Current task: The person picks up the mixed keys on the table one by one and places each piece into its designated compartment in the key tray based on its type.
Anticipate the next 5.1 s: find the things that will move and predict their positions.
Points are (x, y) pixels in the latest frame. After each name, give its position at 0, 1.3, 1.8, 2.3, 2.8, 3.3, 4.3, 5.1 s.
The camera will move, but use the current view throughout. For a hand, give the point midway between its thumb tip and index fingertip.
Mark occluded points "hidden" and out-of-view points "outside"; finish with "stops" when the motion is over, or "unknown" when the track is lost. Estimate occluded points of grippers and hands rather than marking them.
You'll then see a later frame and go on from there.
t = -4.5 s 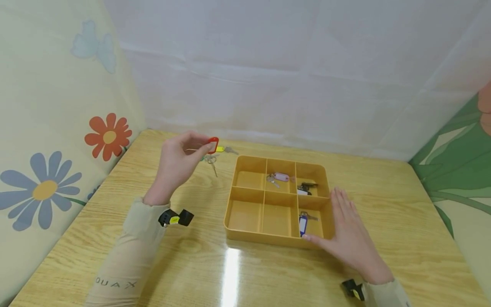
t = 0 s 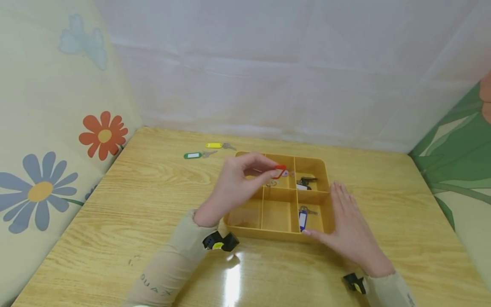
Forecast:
key with red tag: (278, 175) (276, 211) stops
left hand: (270, 172) (276, 184) (268, 177) (259, 172) (245, 165) (231, 158) (215, 152) (189, 136)

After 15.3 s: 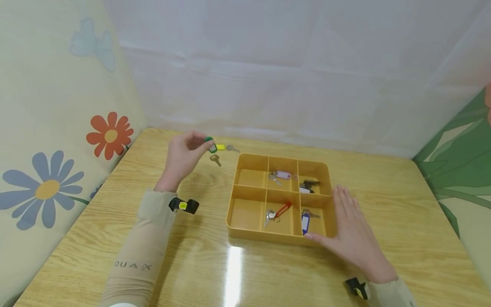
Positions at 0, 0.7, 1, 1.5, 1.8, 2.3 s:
key with green tag: (213, 149) (217, 152) (218, 152) (220, 151) (222, 151) (224, 150)
left hand: (204, 142) (208, 144) (210, 145) (211, 144) (213, 143) (215, 143)

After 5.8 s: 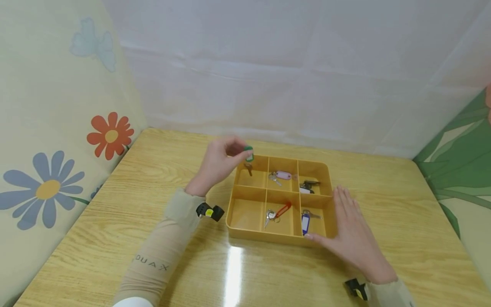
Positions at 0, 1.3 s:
key with green tag: (249, 159) (246, 179)
left hand: (243, 152) (234, 146)

